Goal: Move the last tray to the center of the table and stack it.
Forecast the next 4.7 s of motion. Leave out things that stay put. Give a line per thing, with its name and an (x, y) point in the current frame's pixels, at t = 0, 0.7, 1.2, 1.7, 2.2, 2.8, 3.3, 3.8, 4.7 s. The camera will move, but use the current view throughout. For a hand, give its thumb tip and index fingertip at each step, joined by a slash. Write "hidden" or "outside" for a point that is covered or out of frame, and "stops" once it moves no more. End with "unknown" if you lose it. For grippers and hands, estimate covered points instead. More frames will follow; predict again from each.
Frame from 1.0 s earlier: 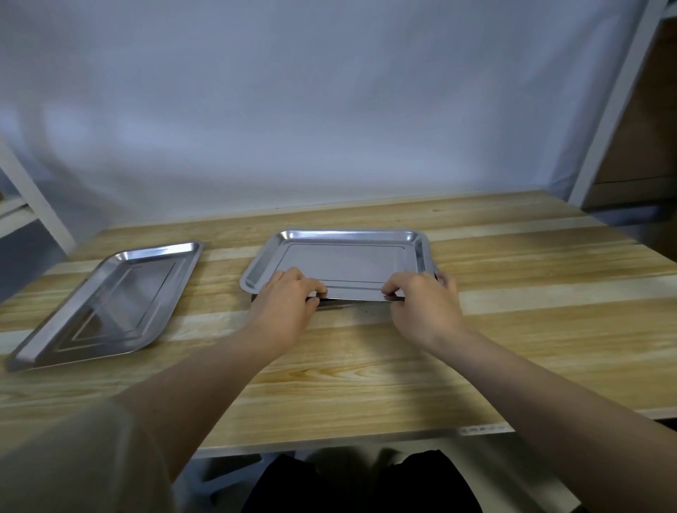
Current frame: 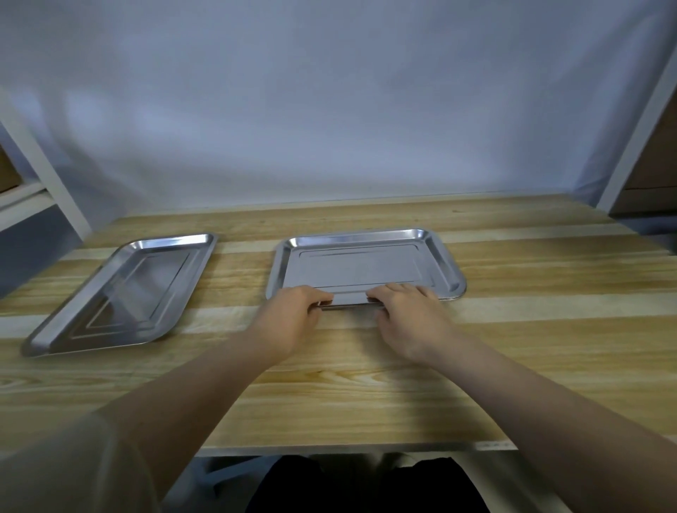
rectangular steel tray: (137, 288) (137, 288) (137, 288) (149, 287) (169, 271) (273, 233) (344, 249) (359, 260) (374, 259)
left hand: (316, 305)/(332, 289) (203, 304)/(202, 283) (88, 337)/(45, 323) (78, 337)/(39, 326) (73, 330)/(48, 313) (210, 274)/(218, 281) (300, 270)/(299, 272) (317, 279)/(323, 292) (294, 300)/(303, 291)
right hand: (378, 305)/(366, 287) (301, 303)/(294, 288) (178, 328)/(180, 325) (160, 329)/(157, 333) (204, 315)/(195, 318) (328, 273)/(322, 275) (407, 263)/(420, 235) (369, 288)/(371, 270) (336, 310)/(346, 309)

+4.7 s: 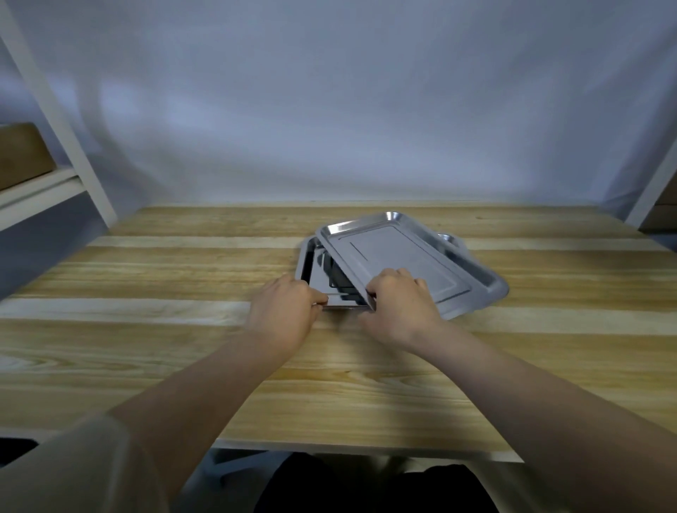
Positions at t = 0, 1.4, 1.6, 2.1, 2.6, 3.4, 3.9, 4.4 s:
rectangular steel tray: (404, 262) (390, 268) (389, 269) (389, 269) (385, 268) (394, 230) (390, 268) (392, 265)
left hand: (321, 298)/(330, 290) (347, 300)/(351, 285) (346, 298)/(352, 287) (317, 283)/(292, 260) (307, 289)/(304, 292) (296, 268)/(300, 266) (305, 280)/(301, 281) (305, 280)/(304, 282)
right hand: (365, 311)/(375, 310) (432, 297)/(414, 281) (418, 302)/(405, 291) (452, 282)/(456, 268) (475, 290)/(480, 289) (491, 235)/(495, 241) (480, 281)/(484, 285) (481, 278)/(488, 282)

